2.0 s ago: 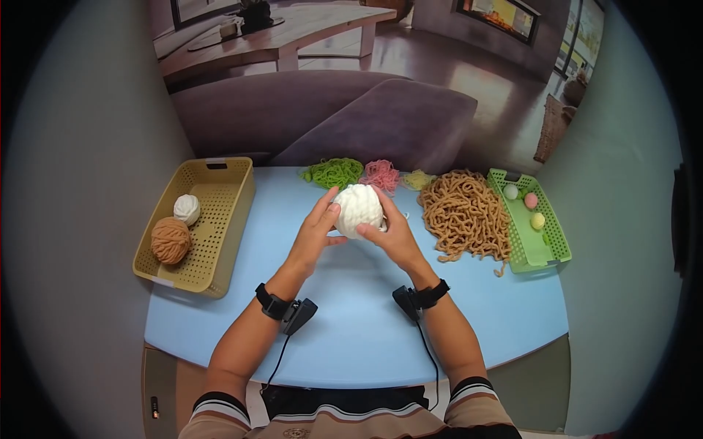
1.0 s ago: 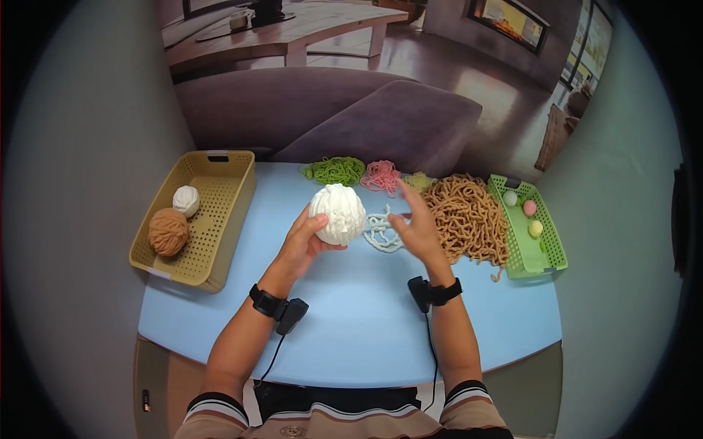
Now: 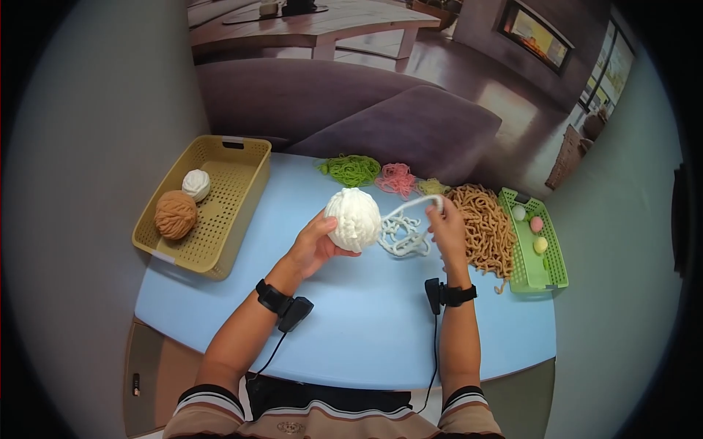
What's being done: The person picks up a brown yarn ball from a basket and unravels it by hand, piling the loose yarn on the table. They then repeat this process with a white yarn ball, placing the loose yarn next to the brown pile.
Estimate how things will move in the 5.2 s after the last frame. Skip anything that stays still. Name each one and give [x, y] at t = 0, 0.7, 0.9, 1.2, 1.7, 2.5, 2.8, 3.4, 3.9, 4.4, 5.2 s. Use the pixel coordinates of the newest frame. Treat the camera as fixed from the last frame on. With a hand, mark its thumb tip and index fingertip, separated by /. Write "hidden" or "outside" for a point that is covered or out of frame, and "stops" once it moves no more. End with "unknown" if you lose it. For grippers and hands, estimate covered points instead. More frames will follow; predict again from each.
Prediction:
large white yarn ball: [353, 219] [348, 218] [340, 214] [358, 235] [358, 237] [356, 231] [364, 242] [337, 212] [334, 212] [349, 221] [351, 237]
left hand: [336, 216]/[356, 202] [324, 204]/[353, 205] [327, 206]/[345, 201] [348, 228]/[358, 213] [336, 229]/[365, 219] [348, 225]/[356, 209] [364, 246]/[364, 216] [327, 205]/[338, 195] [328, 206]/[333, 197] [337, 216]/[347, 201] [349, 227]/[352, 215]
right hand: [428, 208]/[435, 194] [365, 245]/[360, 251] [413, 211]/[398, 216] [425, 212]/[429, 199] [370, 245]/[358, 232] [398, 215]/[399, 191] [391, 214]/[387, 211] [347, 241]/[360, 208] [372, 228]/[366, 234] [401, 218]/[407, 189] [419, 203]/[401, 209]

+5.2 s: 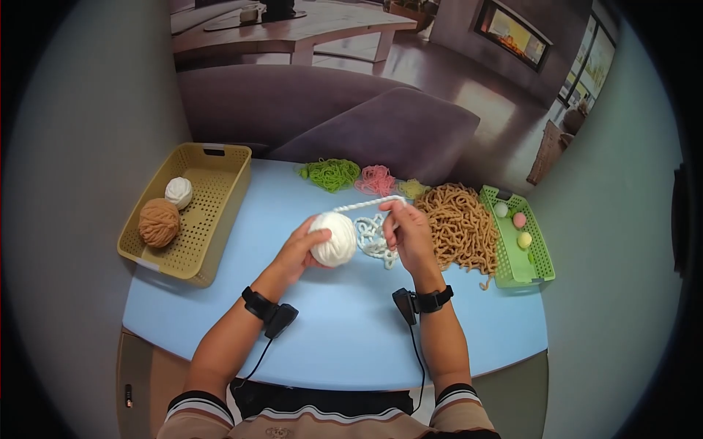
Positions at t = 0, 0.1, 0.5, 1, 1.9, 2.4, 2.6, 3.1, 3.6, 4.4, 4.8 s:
large white yarn ball: [332, 239] [336, 241] [329, 234] [317, 221] [344, 256] [319, 221] [329, 232] [343, 249] [322, 223] [337, 238] [339, 236]
left hand: [328, 229]/[332, 218] [332, 233]/[336, 220] [314, 221]/[332, 209] [303, 214]/[322, 204] [331, 249]/[352, 234] [313, 215]/[321, 208] [325, 224]/[334, 216] [329, 239]/[348, 232] [315, 216]/[326, 209] [332, 238]/[338, 215] [322, 241]/[341, 213]
right hand: [397, 203]/[380, 209] [415, 197]/[398, 201] [375, 226]/[372, 201] [407, 208]/[396, 201] [370, 224]/[364, 226] [418, 203]/[418, 195] [393, 216]/[395, 197] [368, 226]/[361, 227] [426, 198]/[422, 189] [381, 211]/[380, 210] [392, 212]/[391, 213]

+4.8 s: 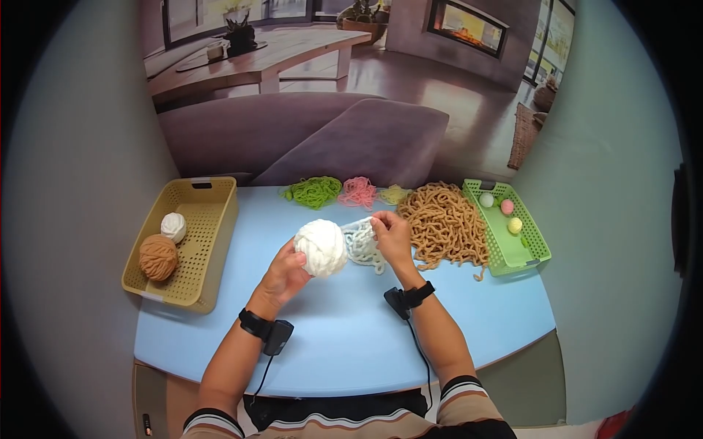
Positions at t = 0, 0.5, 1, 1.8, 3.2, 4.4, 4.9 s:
large white yarn ball: [321, 248] [304, 230] [314, 237] [302, 232] [306, 233] [308, 234] [312, 237]
left hand: [304, 255]/[321, 227] [294, 231]/[301, 220] [308, 242]/[305, 221] [292, 234]/[293, 218] [293, 242]/[298, 214] [296, 243]/[294, 213] [306, 247]/[301, 214]
right hand: [372, 219]/[372, 220] [396, 205]/[399, 193] [340, 235]/[343, 235] [394, 206]/[404, 189] [356, 232]/[357, 205] [354, 230]/[357, 213] [328, 241]/[335, 234]

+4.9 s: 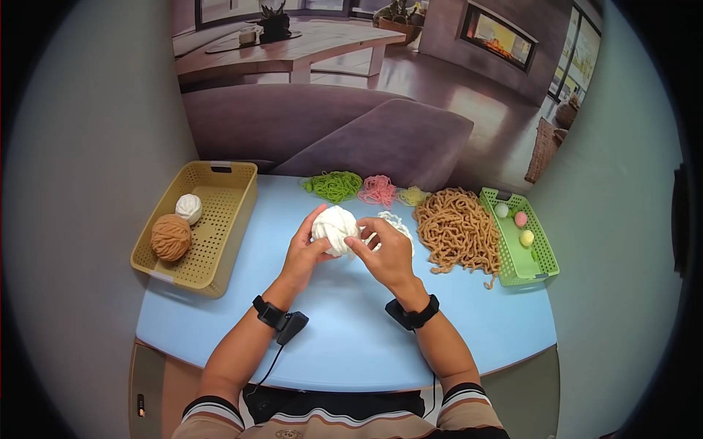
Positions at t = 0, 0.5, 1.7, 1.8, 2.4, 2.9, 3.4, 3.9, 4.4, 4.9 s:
large white yarn ball: [335, 230] [346, 246] [338, 232] [337, 235] [302, 221] [340, 243] [329, 238] [334, 245] [344, 247] [323, 231]
left hand: [328, 240]/[324, 207] [338, 257]/[343, 222] [331, 234]/[329, 211] [341, 243]/[332, 215] [300, 223]/[294, 208] [328, 247]/[337, 213] [329, 235]/[330, 220] [336, 243]/[335, 227] [348, 252]/[343, 223] [326, 229]/[317, 211]
right hand: [352, 236]/[359, 229] [388, 218]/[380, 220] [360, 230]/[360, 227] [362, 229]/[361, 228] [446, 198]/[440, 197] [354, 246]/[345, 222] [374, 224]/[366, 225] [395, 219]/[402, 194] [364, 228]/[355, 230] [426, 202]/[420, 205]

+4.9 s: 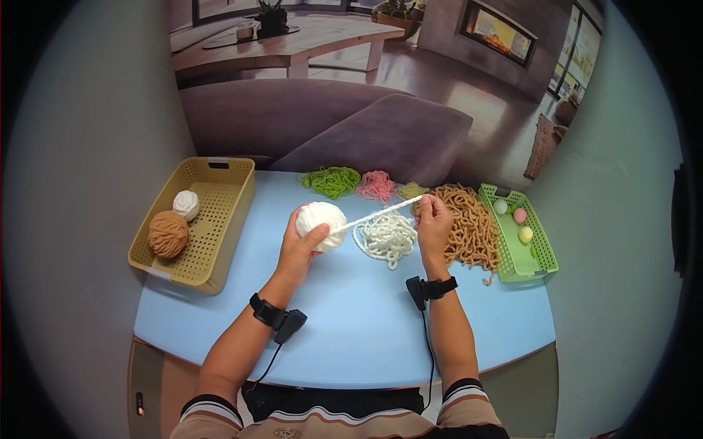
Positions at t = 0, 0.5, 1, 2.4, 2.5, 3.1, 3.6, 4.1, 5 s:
large white yarn ball: [321, 226] [347, 284] [340, 255] [338, 252] [336, 251] [304, 216] [323, 231] [331, 240] [301, 225]
left hand: [324, 224]/[315, 206] [352, 298]/[361, 263] [333, 252]/[349, 229] [334, 254]/[346, 227] [328, 250]/[343, 227] [300, 213]/[306, 202] [323, 222]/[318, 210] [329, 226]/[329, 219] [304, 214]/[302, 209]
right hand: [424, 197]/[418, 200] [459, 190]/[448, 190] [356, 242]/[351, 241] [397, 211]/[395, 199] [369, 226]/[360, 217] [353, 254]/[349, 253] [374, 221]/[381, 196] [343, 241]/[345, 233] [436, 192]/[426, 185]

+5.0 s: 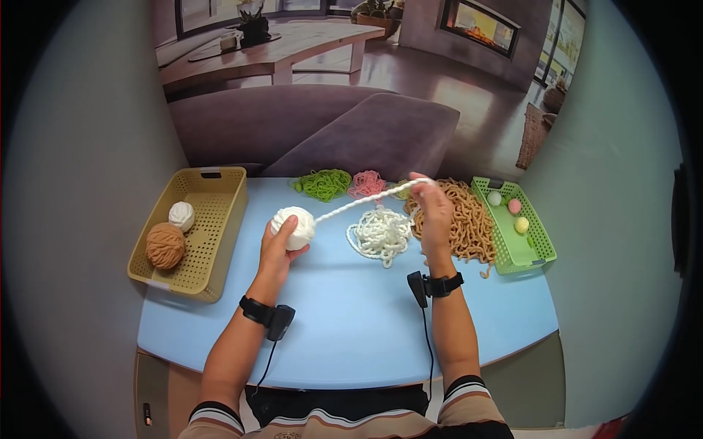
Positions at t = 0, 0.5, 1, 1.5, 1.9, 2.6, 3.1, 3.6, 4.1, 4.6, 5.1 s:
large white yarn ball: [292, 228] [308, 232] [329, 252] [291, 226] [309, 231] [332, 254] [306, 230] [309, 230] [323, 240] [310, 232] [328, 246]
left hand: [294, 218]/[293, 213] [311, 223]/[304, 210] [339, 253]/[333, 231] [292, 218]/[292, 211] [310, 223]/[302, 211] [345, 258]/[337, 228] [305, 222]/[302, 212] [311, 223]/[304, 209] [331, 241]/[323, 218] [313, 227]/[303, 209] [338, 256]/[331, 223]
right hand: [423, 187]/[413, 181] [325, 255]/[329, 226] [353, 221]/[344, 237] [442, 184]/[429, 183] [340, 240]/[348, 213] [367, 210]/[351, 224] [404, 198]/[408, 190] [335, 246]/[335, 231] [417, 188]/[406, 188] [326, 255]/[329, 231] [384, 203]/[372, 218]

